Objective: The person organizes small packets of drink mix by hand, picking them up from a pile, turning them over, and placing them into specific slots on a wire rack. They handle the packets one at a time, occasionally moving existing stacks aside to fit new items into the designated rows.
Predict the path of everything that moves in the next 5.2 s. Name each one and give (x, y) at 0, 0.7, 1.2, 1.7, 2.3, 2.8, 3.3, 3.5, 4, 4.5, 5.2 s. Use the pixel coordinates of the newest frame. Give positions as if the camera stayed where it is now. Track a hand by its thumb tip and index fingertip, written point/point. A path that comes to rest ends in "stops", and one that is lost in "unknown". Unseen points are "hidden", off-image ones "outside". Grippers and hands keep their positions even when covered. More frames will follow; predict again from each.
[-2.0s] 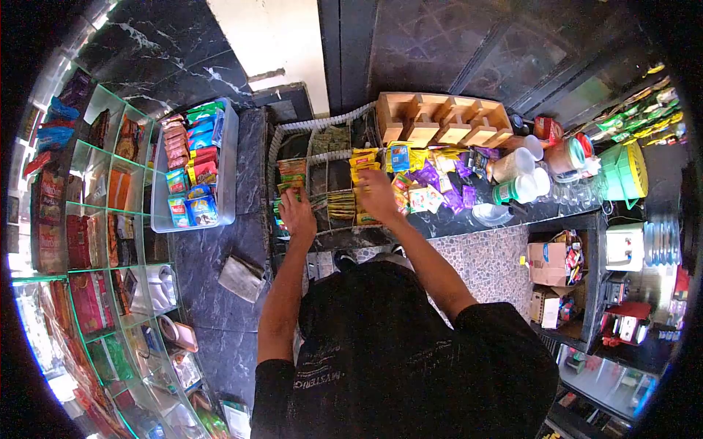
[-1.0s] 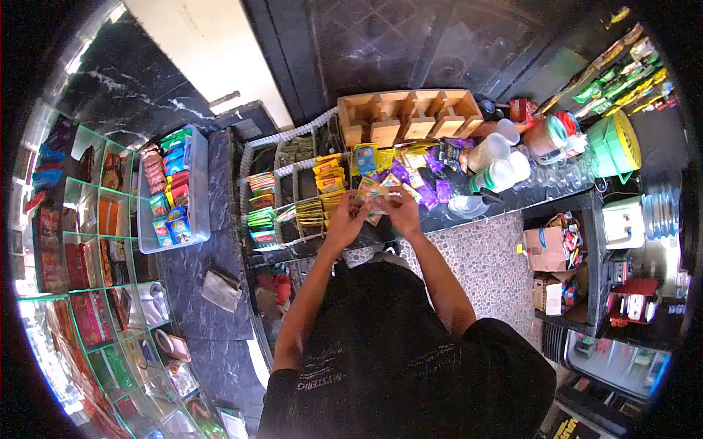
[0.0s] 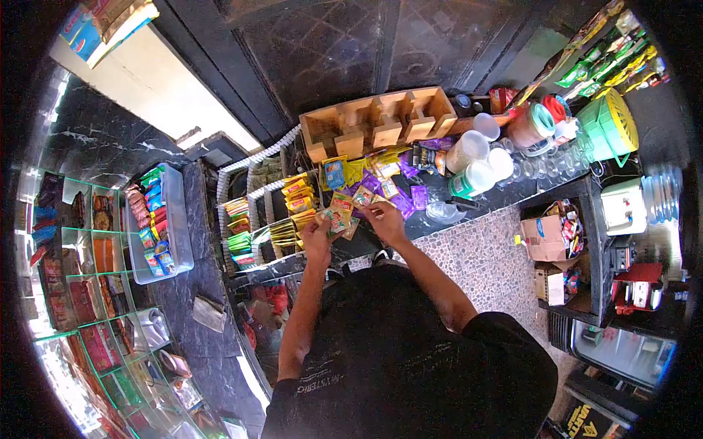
beige and green drink sachet: (333, 219) (344, 223) (342, 211) (335, 218) (340, 214) (320, 215) (294, 226) (284, 229) (272, 244) (248, 254) hidden
beige and green drink sachet: (382, 203) (382, 200) (363, 204) (342, 211) (345, 212) hidden hidden hidden hidden hidden hidden
beige and green drink sachet: (364, 196) (364, 196) (366, 198) (369, 199) (351, 208) hidden hidden hidden hidden hidden hidden
left hand: (330, 220)/(330, 215) (338, 217)/(344, 209) (351, 217)/(354, 211) (338, 218)/(335, 205) (339, 213)/(341, 213) (312, 216)/(317, 214) (291, 227)/(299, 224) (283, 231)/(288, 226) (277, 239)/(280, 236) (251, 256)/(246, 251) (254, 254)/(249, 245)
right hand: (362, 214)/(366, 205) (383, 200)/(392, 198) (376, 195)/(379, 188) (375, 193)/(378, 190) (353, 207)/(355, 200) (324, 211)/(329, 204) (301, 217)/(305, 208) (292, 232)/(295, 217) (280, 245)/(283, 230) (257, 255)/(259, 246) (263, 246)/(264, 242)

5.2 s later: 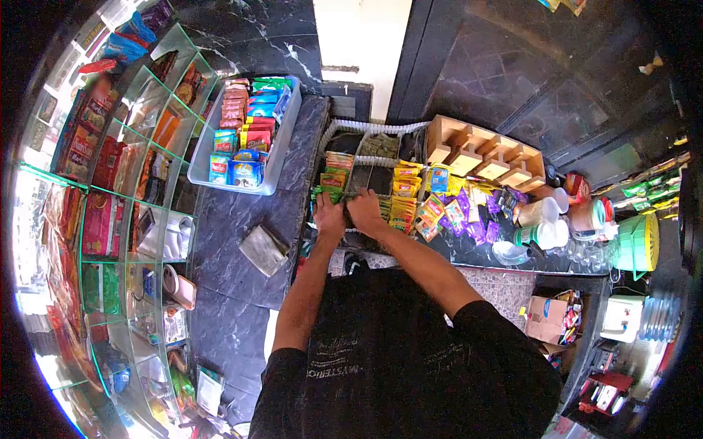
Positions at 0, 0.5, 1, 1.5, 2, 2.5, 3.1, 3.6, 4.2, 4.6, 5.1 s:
left hand: (340, 213)/(338, 202) (337, 218)/(331, 206) (335, 217)/(332, 208) (342, 208)/(339, 190) (346, 198)/(347, 188) (346, 194)/(345, 190) (343, 199)/(344, 189) (346, 195)/(349, 182) (391, 181)/(383, 170) (443, 204)/(442, 194) (449, 209)/(446, 199)
right hand: (355, 210)/(355, 207) (348, 202)/(346, 187) (346, 198)/(344, 186) (357, 206)/(353, 178) (358, 202)/(359, 195) (355, 201)/(358, 195) (351, 203)/(358, 193) (363, 195)/(370, 181) (458, 201)/(463, 193) (451, 220)/(464, 205) (459, 212)/(463, 213)

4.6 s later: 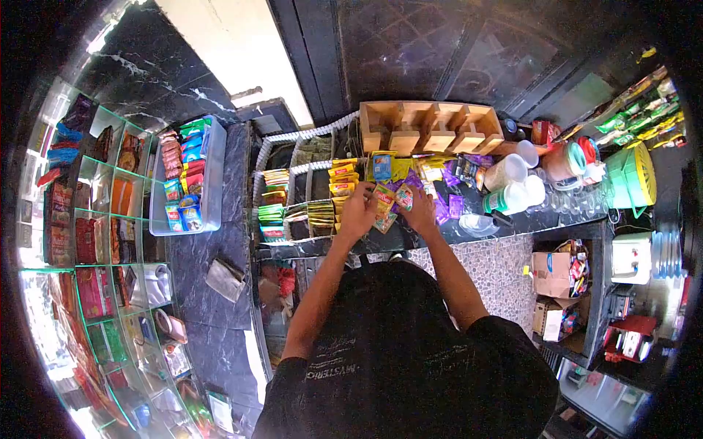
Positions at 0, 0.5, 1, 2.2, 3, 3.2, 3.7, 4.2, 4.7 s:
beige and green drink sachet: (404, 198) (407, 199) (383, 188) (367, 198) (378, 213) (391, 213) (385, 214) (383, 214) (383, 201)
beige and green drink sachet: (384, 221) (384, 221) (384, 221) (380, 221) (404, 198) (393, 194) (384, 195) (396, 201) (384, 198)
left hand: (375, 197)/(372, 187) (387, 199)/(382, 189) (382, 186)/(381, 182) (356, 190)/(360, 189) (380, 194)/(382, 195) (391, 190)/(399, 191) (377, 190)/(388, 189) (387, 199)/(392, 205) (367, 189)/(376, 186)
right hand: (400, 207)/(411, 188) (406, 197)/(414, 196) (420, 184)/(425, 171) (385, 227)/(403, 212) (412, 196)/(415, 198) (403, 195)/(403, 197) (398, 204)/(397, 184) (406, 198)/(410, 192) (400, 195)/(402, 194)

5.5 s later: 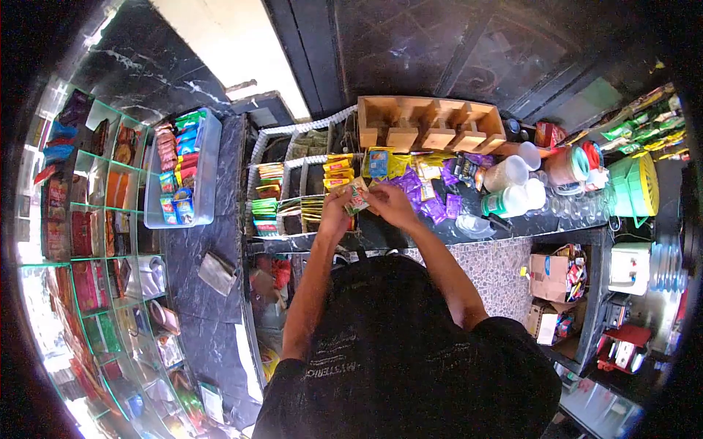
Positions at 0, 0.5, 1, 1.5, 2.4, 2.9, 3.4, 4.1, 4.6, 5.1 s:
beige and green drink sachet: (356, 198) (299, 211) (286, 211) (284, 209) hidden hidden hidden hidden hidden hidden
beige and green drink sachet: (357, 194) (298, 209) (286, 209) (284, 207) hidden hidden hidden hidden hidden hidden
beige and green drink sachet: (427, 190) (427, 190) (427, 190) (427, 190) (427, 190) (427, 190) (425, 173) hidden hidden hidden
left hand: (348, 186)/(357, 183) (292, 209)/(287, 205) (279, 224)/(278, 219) (280, 221)/(280, 214) (278, 219)/(274, 204) (302, 206)/(294, 201) (342, 202)/(337, 194) (344, 209)/(338, 200) (352, 210)/(346, 199) (351, 208)/(343, 200)
right hand: (364, 196)/(370, 191) (308, 213)/(314, 212) (299, 219)/(300, 216) (295, 221)/(298, 219) (291, 219)/(293, 210) (395, 186)/(402, 185) (416, 174)/(439, 167) (421, 167)/(436, 155) (410, 182)/(437, 171) (413, 178)/(442, 168)

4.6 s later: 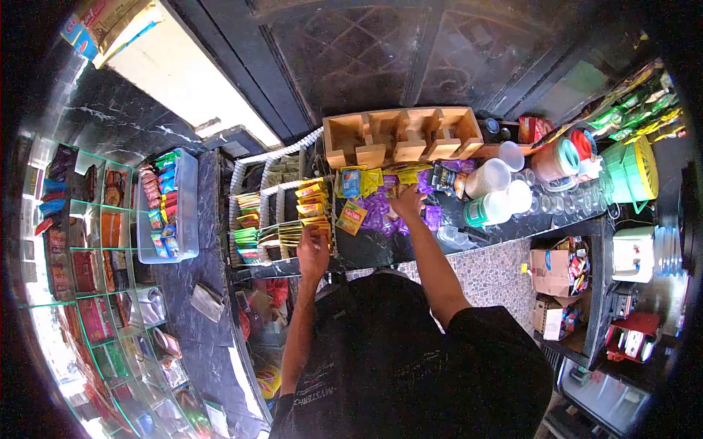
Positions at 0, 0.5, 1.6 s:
left hand: (323, 236)/(315, 226) (321, 234)/(313, 228) (352, 227)/(350, 217)
right hand: (385, 198)/(413, 184) (387, 194)/(417, 181) (387, 206)/(390, 205)

